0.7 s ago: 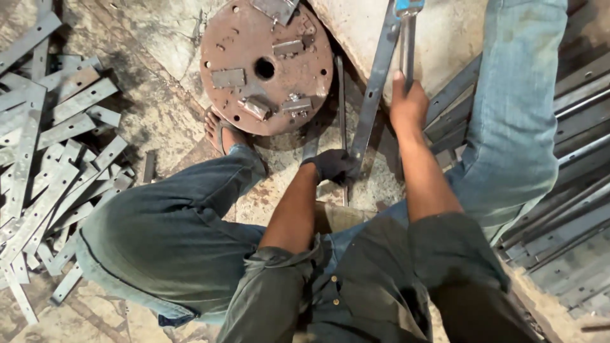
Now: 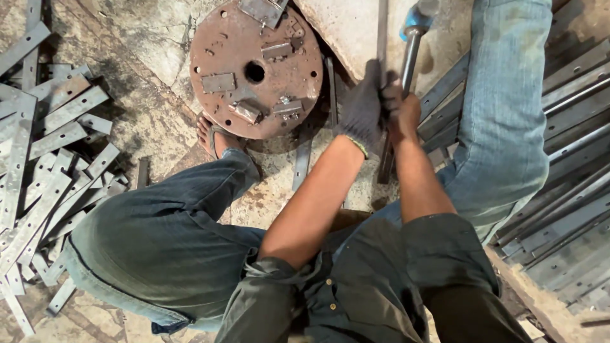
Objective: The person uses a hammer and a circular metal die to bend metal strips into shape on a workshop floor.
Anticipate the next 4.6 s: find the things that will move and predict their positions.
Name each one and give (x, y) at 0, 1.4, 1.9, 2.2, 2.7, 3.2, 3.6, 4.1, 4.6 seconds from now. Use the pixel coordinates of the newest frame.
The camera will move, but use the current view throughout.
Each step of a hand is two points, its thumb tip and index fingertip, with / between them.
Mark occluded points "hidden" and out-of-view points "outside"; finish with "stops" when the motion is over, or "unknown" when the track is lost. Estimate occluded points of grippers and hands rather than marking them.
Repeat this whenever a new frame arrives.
hammer with blue head and steel handle: (405, 84) (379, 97) (387, 87) (400, 90) (398, 92) (398, 86) (412, 97) (392, 83) (397, 96)
long flat metal strip with holes: (382, 40) (361, 91) (361, 88) (352, 69) (368, 46) (379, 45) (365, 72) (363, 83) (362, 57)
left hand: (372, 61)/(392, 79) (352, 161)/(353, 169) (350, 169)/(349, 171) (342, 135)/(349, 139) (357, 76)/(385, 78) (367, 70)/(390, 77) (347, 137)/(352, 146) (347, 156)/(348, 161) (344, 109)/(355, 117)
right hand: (399, 85)/(389, 98) (372, 99)/(378, 109) (380, 85)/(379, 104) (395, 86)/(387, 105) (390, 90)/(378, 100) (392, 94)/(393, 89) (404, 100)/(399, 114) (383, 80)/(386, 94) (388, 93)/(384, 111)

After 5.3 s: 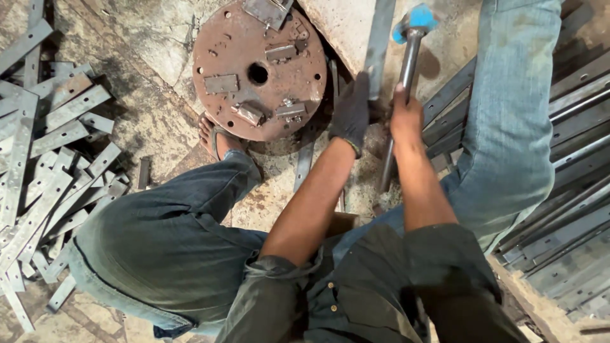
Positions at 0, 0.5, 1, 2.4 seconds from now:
hammer with blue head and steel handle: (403, 89) (388, 94) (394, 89) (415, 87)
long flat metal strip with holes: (379, 34) (372, 61) (373, 91) (369, 78)
left hand: (364, 73)/(379, 87) (359, 123)/(357, 134) (355, 181)/(349, 187) (352, 164)/(350, 167)
right hand: (400, 84)/(391, 103) (384, 92)/(388, 103) (388, 87)/(388, 101) (403, 85)/(412, 98)

